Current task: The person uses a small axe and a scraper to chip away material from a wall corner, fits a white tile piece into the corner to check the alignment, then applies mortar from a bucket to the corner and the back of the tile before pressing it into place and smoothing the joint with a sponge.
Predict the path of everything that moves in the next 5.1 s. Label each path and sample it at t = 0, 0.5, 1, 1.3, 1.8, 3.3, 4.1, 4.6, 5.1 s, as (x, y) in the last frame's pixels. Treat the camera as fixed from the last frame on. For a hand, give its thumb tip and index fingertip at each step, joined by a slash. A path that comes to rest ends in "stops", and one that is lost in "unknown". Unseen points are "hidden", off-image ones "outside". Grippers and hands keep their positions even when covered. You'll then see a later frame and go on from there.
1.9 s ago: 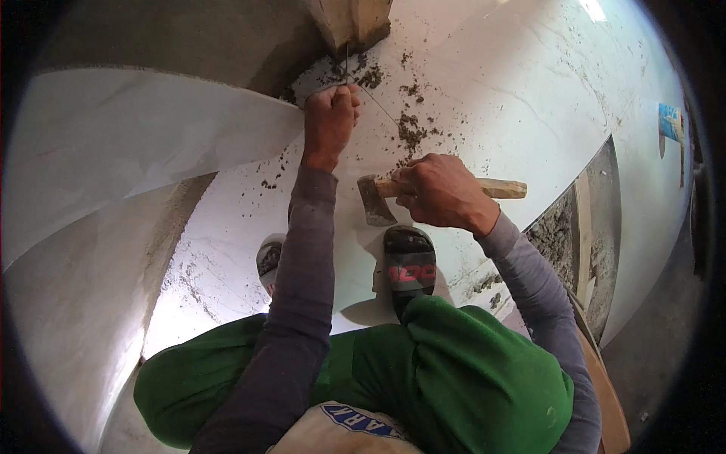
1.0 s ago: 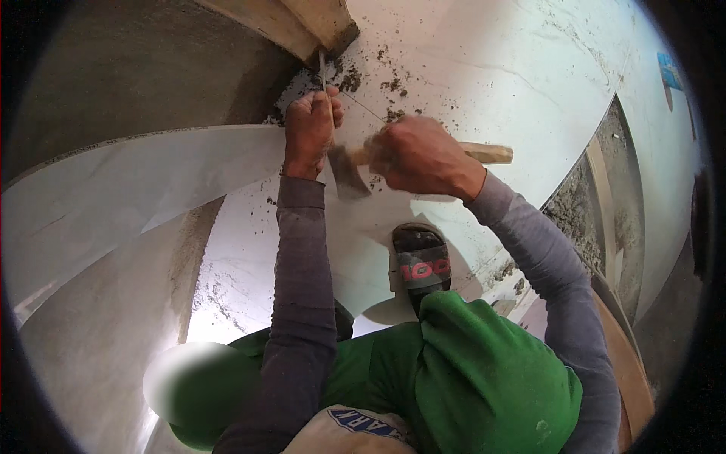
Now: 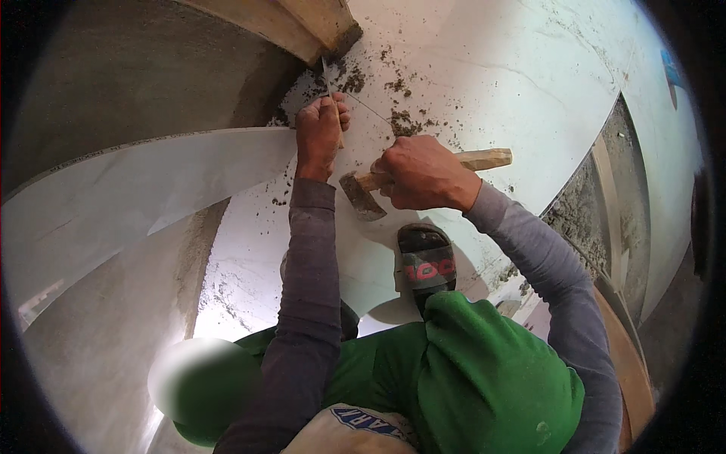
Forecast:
small axe with wooden handle: (411, 174) (407, 165) (406, 164) (399, 163) (399, 169) (426, 183) (502, 163) (506, 160) (512, 157)
metal scraper with yellow handle: (330, 94) (331, 93) (330, 88) (325, 82) (329, 82) (359, 100) (412, 119) stops
left hand: (330, 98)/(345, 98) (333, 92)/(346, 94) (331, 92)/(342, 94) (328, 90)/(340, 92) (330, 94)/(345, 97) (353, 103)/(362, 107) (398, 120)/(389, 114) (343, 93)/(332, 74) (321, 127)/(317, 122)
right hand: (401, 186)/(398, 177) (391, 173)/(395, 158) (388, 170)/(394, 159) (384, 170)/(387, 162) (381, 179)/(385, 168) (412, 190)/(416, 179) (487, 163)/(491, 151) (493, 156)/(502, 144) (502, 157)/(511, 142)

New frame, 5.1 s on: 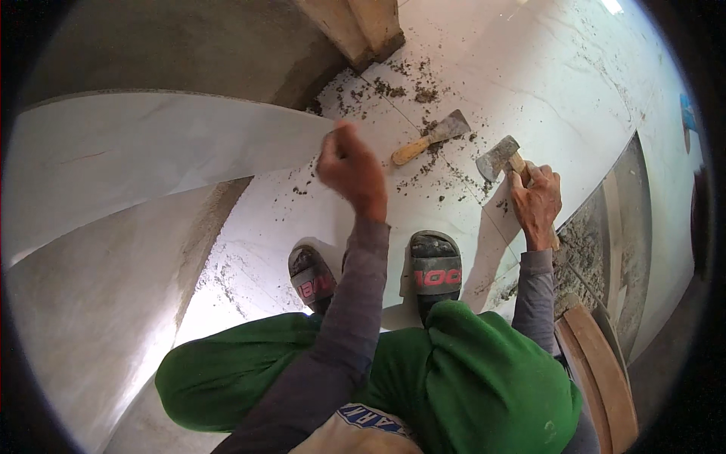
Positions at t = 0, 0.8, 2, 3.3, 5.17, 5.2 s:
small axe with wooden handle: (524, 178) (545, 177) stops
long white tile piece: (157, 142) (122, 142) (168, 32) outside outside outside
left hand: (351, 124)/(345, 120) (120, 179)/(137, 154) (181, 72)/(121, 58) (194, 49)/(152, 25) outside/(216, 22) outside/(217, 19)
right hand: (515, 177)/(524, 164) (323, 136)/(310, 115) (385, 135)/(376, 122) (379, 141)/(373, 131) (387, 85)/(399, 59) (378, 94)/(386, 66)

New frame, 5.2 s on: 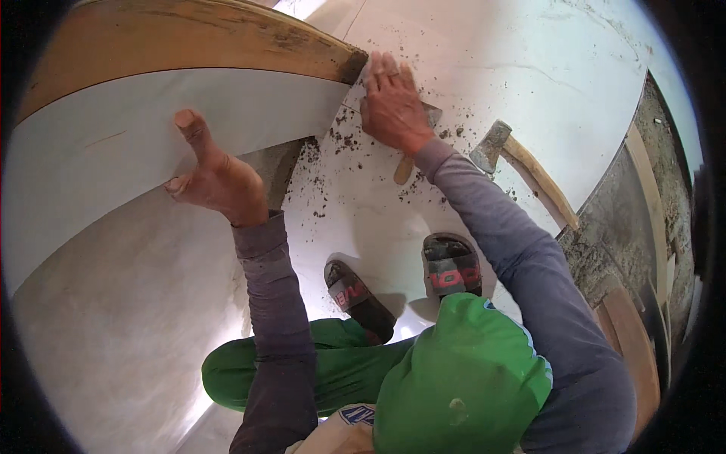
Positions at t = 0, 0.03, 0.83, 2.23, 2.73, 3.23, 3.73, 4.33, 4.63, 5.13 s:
metal scraper with yellow handle: (416, 145) (416, 145) (418, 137) (534, 81) (534, 81) (534, 81) (534, 81) (508, 55) (409, 59) outside
long white tile piece: (176, 127) (174, 128) (163, 126) (202, 100) (190, 82) (192, 157) (192, 174) (206, 188) (227, 200) hidden
left hand: (205, 111)/(187, 123) (198, 114)/(186, 123) (208, 130)/(208, 135) (259, 104)/(246, 97) (246, 108)/(237, 103) (237, 131)/(219, 131) (234, 150)/(226, 154) (228, 178)/(210, 174) (235, 201)/(209, 187) (271, 202)/(242, 190)
right hand: (365, 104)/(368, 75) (360, 115)/(360, 85) (397, 176)/(405, 157) (456, 190)/(466, 169) (357, 229)/(364, 207) (442, 119)/(444, 110) (482, 42)/(483, 36) (534, 76)/(522, 59) (436, 68)/(423, 63) (374, 4)/(379, 1)

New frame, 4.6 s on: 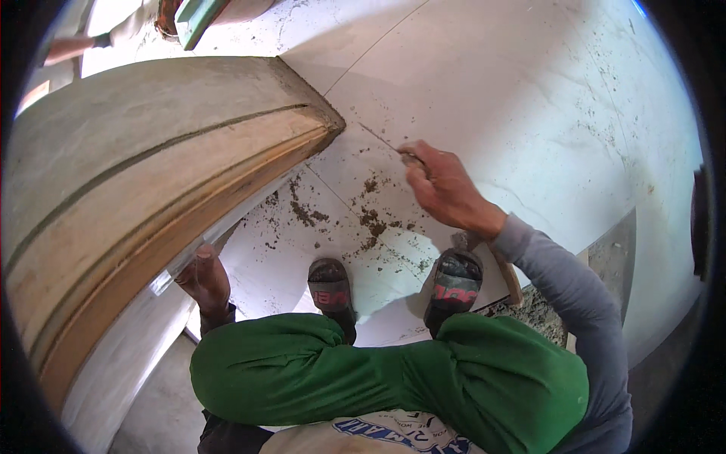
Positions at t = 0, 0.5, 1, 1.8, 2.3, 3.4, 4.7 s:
metal scraper with yellow handle: (394, 149) (374, 55) outside (583, 111) (631, 246) (569, 200) (402, 261)
long white tile piece: (193, 252) hidden hidden (188, 220) (194, 203) (193, 197) (153, 223)
orange mortar bucket: (210, 14) (210, 14) (210, 14) (381, 49) (562, 207) (576, 221) (576, 221)
green sponge float: (198, 18) (198, 18) (198, 18) (476, 88) (579, 289) (575, 316) (575, 316)
left hand: (201, 255)/(175, 234) (233, 257)/(207, 242) (235, 240)/(223, 230) (199, 218)/(195, 206) (194, 214)/(192, 203) (202, 206)/(197, 192) (221, 226)/(199, 206)
right hand: (418, 169)/(407, 154) (381, 78)/(389, 73) outside (535, 28)/(511, 23) (625, 254)/(617, 244) (577, 228)/(583, 223) (426, 283)/(434, 259)

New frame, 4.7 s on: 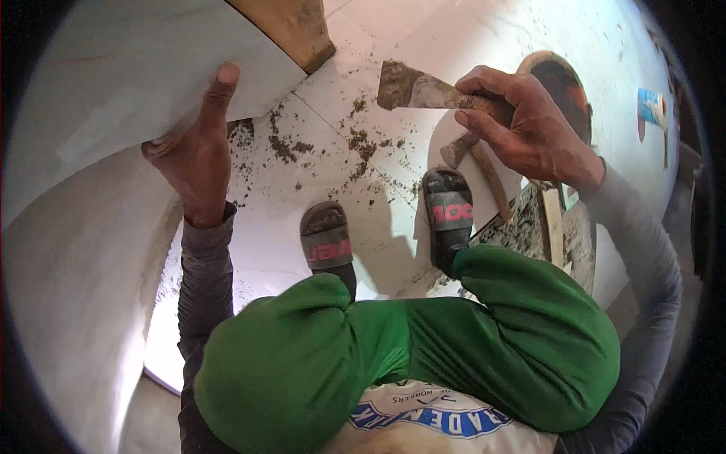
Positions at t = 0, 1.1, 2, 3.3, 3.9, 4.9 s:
metal scraper with yellow handle: (442, 94) (553, 120) (340, 94) (334, 67) (351, 80) (336, 78)
long white tile piece: (142, 79) (149, 68) (158, 80) (138, 103) (145, 100) (146, 98)
left hand: (234, 81)/(203, 73) (224, 76)/(203, 67) (227, 76)/(206, 82) (236, 58)/(179, 58) (236, 67)/(197, 60) (238, 64)/(207, 60)
right hand: (466, 117)/(464, 101) (556, 137)/(551, 134) (350, 110)/(355, 112) (352, 66)/(350, 76) (362, 76)/(357, 90) (347, 68)/(341, 79)

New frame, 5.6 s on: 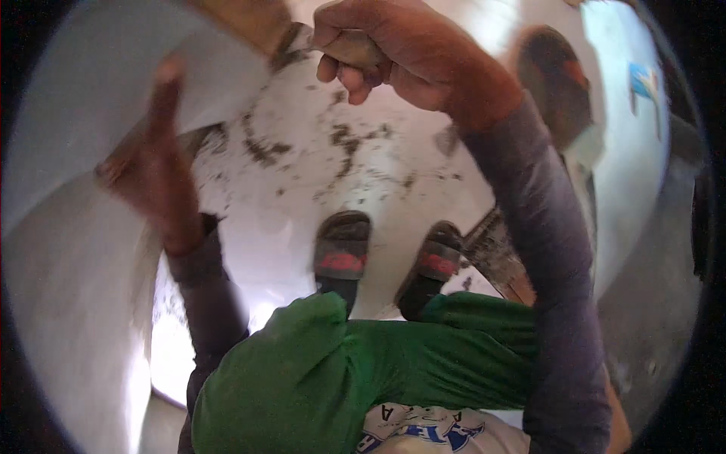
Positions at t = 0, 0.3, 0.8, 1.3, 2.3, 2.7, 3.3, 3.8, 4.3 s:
metal scraper with yellow handle: (323, 43) (594, 68) (517, 75) (544, 84) (305, 47) (308, 66) (312, 60) (332, 47) (312, 57)
long white tile piece: (119, 91) (157, 90) (139, 91) (125, 94) (105, 97) (101, 102) (97, 107) (104, 91) (105, 120)
left hand: (175, 84)/(163, 73) (163, 86)/(149, 92) (155, 91)/(142, 93) (154, 88)/(148, 89) (181, 74)/(161, 83) (189, 66)/(161, 69) (187, 65)/(141, 66) (180, 70)/(161, 84) (145, 104)/(152, 133)
right hand: outside/(345, 29) (609, 80)/(601, 85) (521, 79)/(537, 89) (569, 92)/(560, 88) (316, 41)/(327, 64) (316, 65)/(320, 86) (325, 53)/(326, 70) (342, 40)/(340, 62) (324, 73)/(318, 97)

